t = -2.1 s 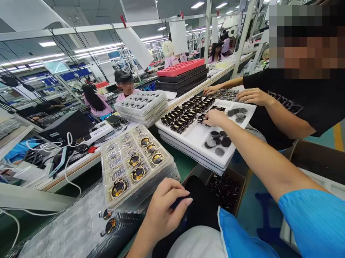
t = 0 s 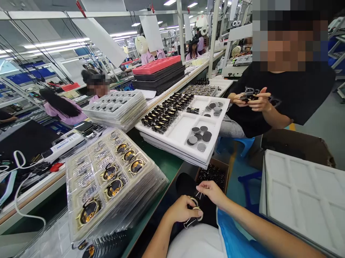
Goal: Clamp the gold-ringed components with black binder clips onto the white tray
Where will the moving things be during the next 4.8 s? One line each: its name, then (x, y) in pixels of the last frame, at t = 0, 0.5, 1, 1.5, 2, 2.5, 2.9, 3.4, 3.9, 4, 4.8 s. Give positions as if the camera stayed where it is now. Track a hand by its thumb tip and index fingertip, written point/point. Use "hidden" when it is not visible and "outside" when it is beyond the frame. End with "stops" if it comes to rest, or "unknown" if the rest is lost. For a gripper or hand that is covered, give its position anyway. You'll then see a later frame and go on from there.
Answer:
gold-ringed watch case: (193, 204) (178, 186) (181, 186) (184, 186) (185, 168) (191, 129) (194, 130) (163, 166) (85, 195) (84, 195) (89, 194)
gold-ringed watch case: hidden hidden hidden hidden hidden (205, 120) (208, 121) (193, 121) (108, 158) (106, 162) (108, 162)
black binder clip: (190, 219) (188, 196) (190, 198) (192, 196) (211, 175) hidden hidden hidden hidden hidden hidden
left hand: (203, 213)/(200, 216) (186, 186)/(189, 189) unknown
right hand: (195, 185)/(199, 190) (188, 208)/(190, 203) (185, 207)/(185, 200) (186, 196)/(190, 204) (205, 177)/(209, 176) (200, 126)/(204, 122) (202, 123)/(207, 119) (190, 115)/(187, 120) (108, 153)/(106, 155) (106, 155)/(106, 158) (157, 131)/(159, 126)

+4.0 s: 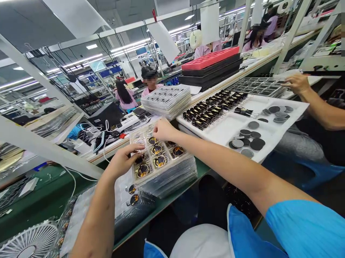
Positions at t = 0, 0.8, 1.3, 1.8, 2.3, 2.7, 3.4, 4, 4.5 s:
gold-ringed watch case: hidden hidden hidden hidden hidden hidden (227, 219) (213, 190) (217, 191)
black binder clip: hidden hidden (201, 118) (221, 190) (218, 191) (224, 202) (225, 205) hidden hidden
black binder clip: hidden hidden hidden (215, 184) (211, 192) (216, 201) (218, 222) (217, 198) (221, 201)
left hand: (144, 153)/(145, 150) (211, 199)/(219, 196) (231, 191)/(232, 191) (214, 184)/(208, 171) (221, 197)/(218, 202) (229, 212)/(225, 212) (230, 220)/(227, 221) (215, 186)/(220, 195) (215, 187)/(223, 194)
right hand: (155, 134)/(155, 136) (197, 124)/(199, 120) (198, 118)/(202, 121) (220, 188)/(216, 192) (220, 188)/(218, 197) (225, 193)/(223, 194) (224, 196)/(225, 204) (213, 207)/(214, 203) (213, 202)/(213, 202)

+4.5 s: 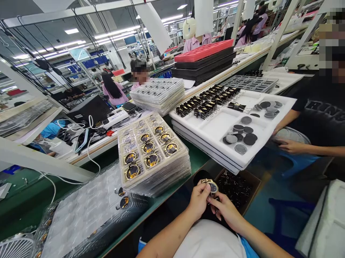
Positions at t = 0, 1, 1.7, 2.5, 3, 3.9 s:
gold-ringed watch case: (211, 187) (218, 169) (181, 161) (131, 150) (127, 147) (128, 146)
gold-ringed watch case: hidden hidden (232, 118) (184, 112) (156, 123) (156, 123)
black binder clip: (215, 197) (242, 185) hidden hidden hidden hidden
left hand: (208, 183)/(216, 189) (216, 166)/(220, 175) (214, 131)/(216, 121) (131, 140)/(136, 138) (128, 143)/(128, 144) (206, 195)/(209, 185)
right hand: (206, 198)/(206, 198) (237, 188)/(240, 188) (225, 122)/(230, 116) (182, 107)/(183, 110) (165, 109)/(164, 110) unknown

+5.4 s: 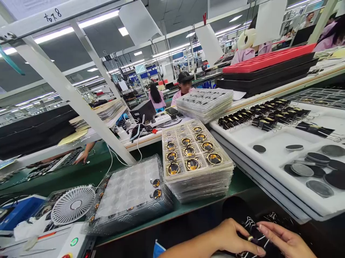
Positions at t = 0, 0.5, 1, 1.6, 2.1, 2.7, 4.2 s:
gold-ringed watch case: (250, 238) (258, 250) (250, 213) (243, 207) (250, 211) (247, 205) hidden
black binder clip: (248, 228) (253, 231) (259, 234) (260, 232) (258, 229) (269, 237) hidden
left hand: (267, 257)/(254, 250) outside/(262, 256) (270, 223)/(265, 234) (259, 215)/(258, 220) (263, 216)/(266, 222) (249, 203)/(255, 211) (277, 148)/(279, 137)
right hand: (262, 225)/(260, 228) (253, 226)/(256, 237) (287, 243)/(288, 236) (258, 247)/(254, 237) (259, 232)/(265, 232) (268, 245)/(262, 235) (307, 148)/(328, 146)

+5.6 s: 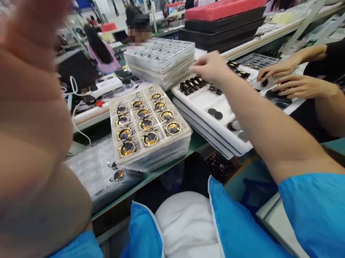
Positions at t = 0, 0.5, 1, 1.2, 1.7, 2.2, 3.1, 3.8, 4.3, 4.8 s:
gold-ringed watch case: hidden hidden hidden hidden hidden hidden (208, 183) (201, 167) (196, 164) (204, 161)
black binder clip: hidden hidden (214, 86) (222, 76) (208, 167) (205, 171) (207, 173) (224, 171) hidden hidden
black binder clip: hidden hidden hidden hidden (202, 161) (198, 167) (201, 188) (206, 179) (204, 178) (210, 171)
right hand: (189, 70)/(193, 75) (229, 82)/(232, 84) (214, 90)/(219, 89) (219, 81)/(225, 85) (208, 165)/(207, 173) (208, 172)/(204, 177) (210, 169)/(208, 173) (220, 172)/(222, 167) (200, 184)/(200, 179) (209, 174)/(211, 181)

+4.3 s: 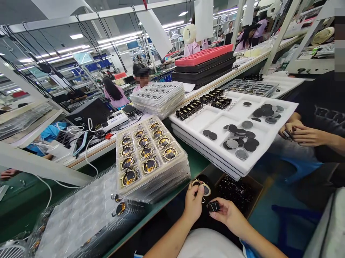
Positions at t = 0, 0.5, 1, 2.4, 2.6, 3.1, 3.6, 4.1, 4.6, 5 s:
gold-ringed watch case: (202, 188) (209, 185) (232, 152) hidden (224, 129) (126, 139) (137, 127) (135, 122) (138, 126) (138, 126)
gold-ringed watch case: hidden hidden hidden (246, 122) (249, 119) (187, 111) (150, 121) stops
black binder clip: (213, 206) (219, 197) hidden hidden hidden hidden hidden hidden hidden hidden
gold-ringed cases clamped with binder clips: hidden hidden hidden hidden hidden hidden hidden (179, 113) (182, 108) (204, 131)
left hand: (204, 186)/(210, 193) (209, 182)/(216, 189) (235, 150)/(231, 161) (216, 129)/(214, 128) (222, 127)/(218, 124) (129, 133)/(132, 131) (139, 124)/(141, 123) (138, 123)/(137, 120) (130, 145)/(131, 144) (184, 173)/(181, 156)
right hand: (209, 214)/(209, 207) (218, 201)/(224, 210) (240, 164)/(245, 166) (235, 123)/(241, 119) (239, 120)/(245, 116) (188, 107)/(186, 106) (152, 114)/(150, 115) (179, 117)/(182, 113) (182, 111)/(185, 112) (207, 131)/(204, 133)

